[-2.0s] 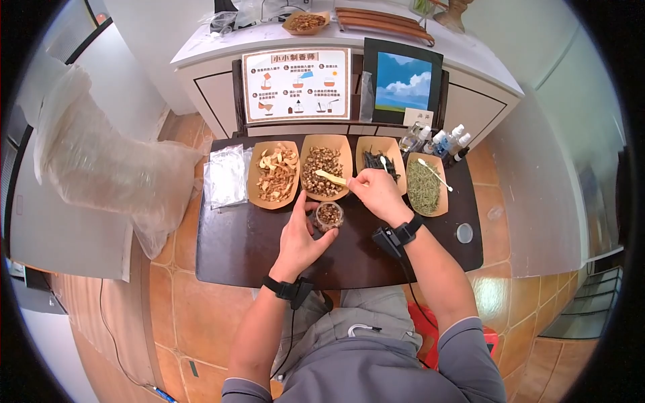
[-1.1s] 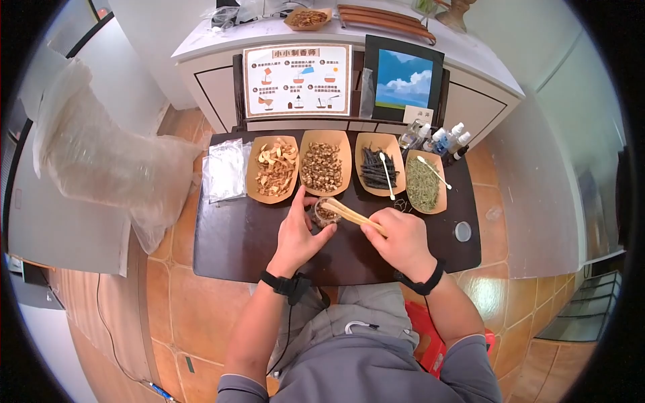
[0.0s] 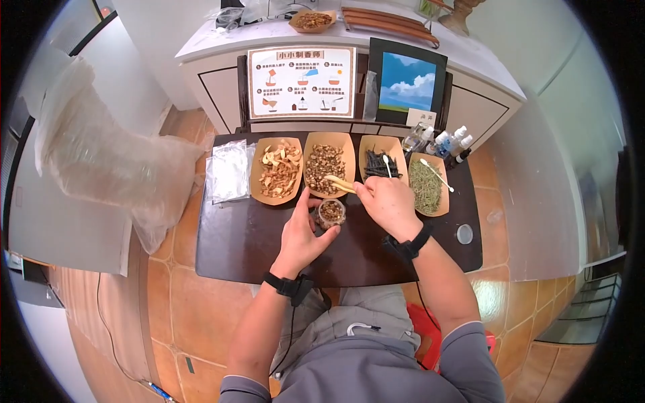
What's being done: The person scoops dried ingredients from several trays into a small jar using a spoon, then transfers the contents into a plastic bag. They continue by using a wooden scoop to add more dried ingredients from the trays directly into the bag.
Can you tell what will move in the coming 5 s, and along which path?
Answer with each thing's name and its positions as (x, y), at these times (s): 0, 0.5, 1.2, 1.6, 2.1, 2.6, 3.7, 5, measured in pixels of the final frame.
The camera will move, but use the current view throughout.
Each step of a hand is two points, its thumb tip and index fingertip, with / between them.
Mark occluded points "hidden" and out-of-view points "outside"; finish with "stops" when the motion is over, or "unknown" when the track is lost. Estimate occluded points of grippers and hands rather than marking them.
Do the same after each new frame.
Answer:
wooden tongs: (344, 186) (339, 183) (354, 189) (356, 220) (356, 213) (363, 205) (363, 203) (370, 199)
left hand: (335, 231)/(304, 186) (335, 231)/(304, 186) (334, 231)/(305, 186) (334, 231)/(306, 186) (336, 231)/(305, 187) (336, 229)/(314, 190) (284, 195)/(283, 194) (315, 199)/(314, 186)
right hand: (356, 185)/(370, 197) (352, 184)/(358, 194) (371, 195)/(376, 205) (367, 233)/(380, 231) (369, 230)/(374, 229) (377, 219)/(374, 228) (378, 215)/(374, 227) (381, 215)/(376, 223)

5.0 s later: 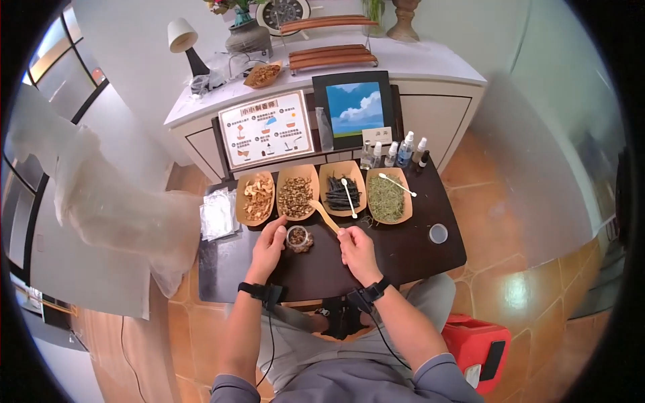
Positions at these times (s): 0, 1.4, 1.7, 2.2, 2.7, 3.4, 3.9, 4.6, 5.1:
wooden tongs: (328, 219) (323, 213) (303, 202) (294, 200) (293, 198) (298, 209) (297, 196) (306, 195) (316, 194)
left hand: (281, 226)/(283, 216) (272, 229)/(278, 229) (289, 244)/(275, 222) (301, 253)/(276, 212) (286, 229)/(281, 212) (283, 227)/(280, 215) (280, 229)/(279, 217) (283, 233)/(278, 216) (266, 224)/(264, 217)
right hand: (340, 231)/(338, 239) (331, 228)/(333, 234) (313, 214)/(320, 211) (306, 208)/(311, 205) (305, 204)/(310, 200) (314, 215)/(317, 211) (307, 202)/(313, 198) (316, 201)/(326, 201) (324, 203)/(334, 204)

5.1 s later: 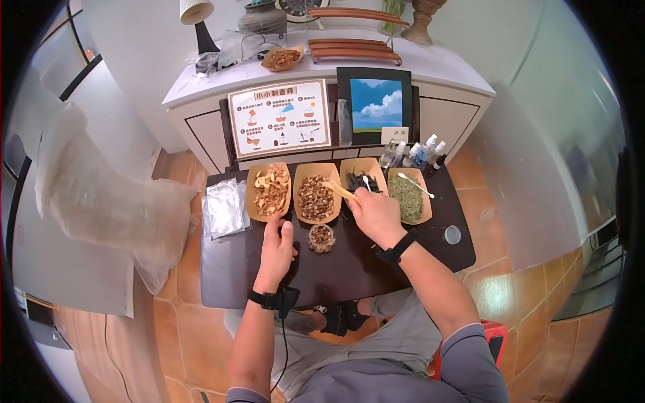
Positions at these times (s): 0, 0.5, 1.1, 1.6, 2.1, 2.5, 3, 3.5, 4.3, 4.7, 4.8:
wooden tongs: (343, 191) (343, 188) (347, 193) (343, 196) (341, 211) (342, 212) (340, 212) (346, 208) (330, 208) stops
left hand: (286, 222)/(279, 213) (292, 231)/(283, 219) (330, 260)/(300, 217) (332, 259)/(304, 216) (326, 258)/(308, 231) (330, 260)/(315, 229) (329, 257)/(310, 232) (329, 258)/(303, 217) stops
right hand: (351, 201)/(361, 202) (353, 196)/(361, 197) (357, 201)/(367, 209) (351, 206)/(361, 214) (350, 228)/(352, 232) (353, 228)/(352, 234) (352, 228)/(352, 233) (357, 219)/(361, 223) (340, 214)/(346, 221) stops

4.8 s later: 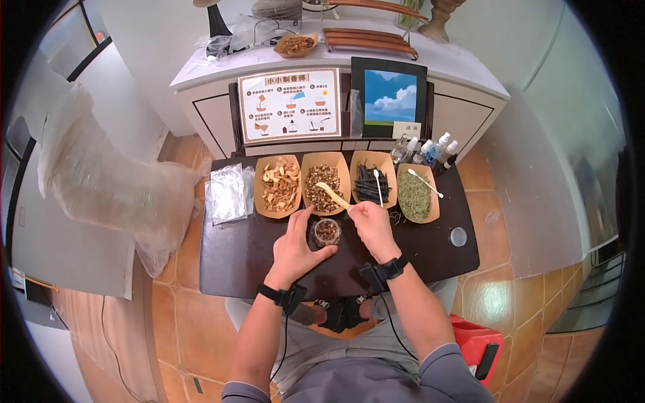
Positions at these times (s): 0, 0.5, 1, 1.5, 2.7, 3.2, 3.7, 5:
wooden tongs: (337, 198) (349, 210) (352, 243) (348, 201) (339, 195) (353, 214) (356, 233) (333, 187)
right hand: (349, 208)/(350, 214) (365, 223)/(363, 228) (366, 253)/(369, 249) (364, 216)/(362, 220) (350, 202)/(352, 210) (370, 225)/(370, 230) (368, 243)/(374, 240) (343, 194)/(350, 193)

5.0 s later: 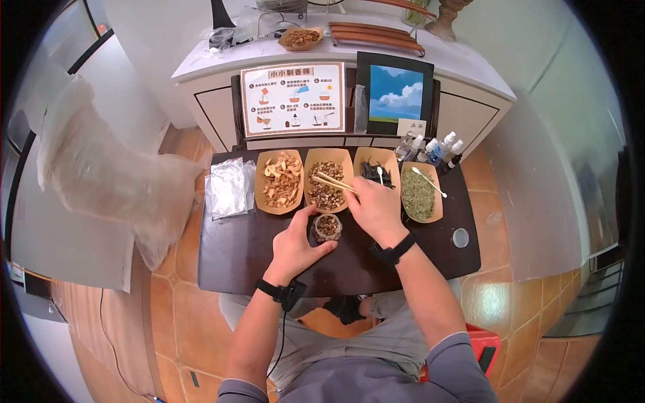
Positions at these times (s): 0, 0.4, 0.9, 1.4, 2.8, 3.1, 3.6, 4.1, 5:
wooden tongs: (336, 183) (354, 183) (345, 187) (343, 188) (362, 201) (354, 199) (345, 199) (358, 223) (364, 198)
right hand: (346, 191)/(353, 191) (362, 191)/(370, 194) (357, 195)/(364, 203) (356, 195)/(359, 199) (375, 209)/(380, 213) (364, 205)/(374, 212) (356, 205)/(361, 210) (373, 233)/(377, 234) (374, 203)/(383, 208)

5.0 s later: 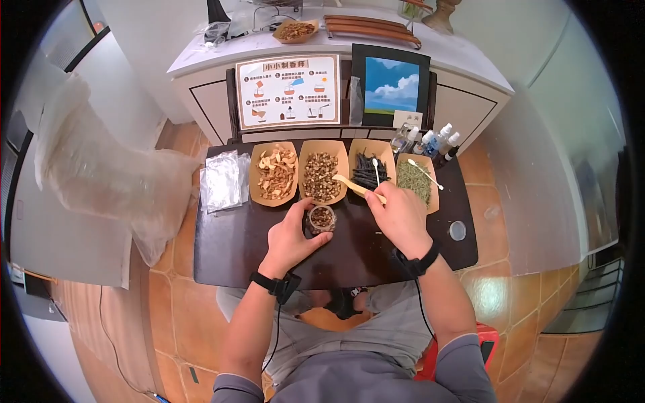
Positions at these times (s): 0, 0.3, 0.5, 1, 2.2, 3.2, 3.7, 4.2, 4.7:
wooden tongs: (359, 189) (341, 193) (335, 192) (344, 189) (351, 223) (345, 182) (331, 187) (344, 189) (349, 228)
right hand: (369, 195)/(378, 200) (356, 195)/(367, 204) (349, 195)/(356, 203) (360, 197)/(363, 204) (366, 234)/(372, 230) (356, 188)/(364, 195) (343, 193)/(351, 199) (358, 197)/(363, 201) (366, 239)/(373, 235)

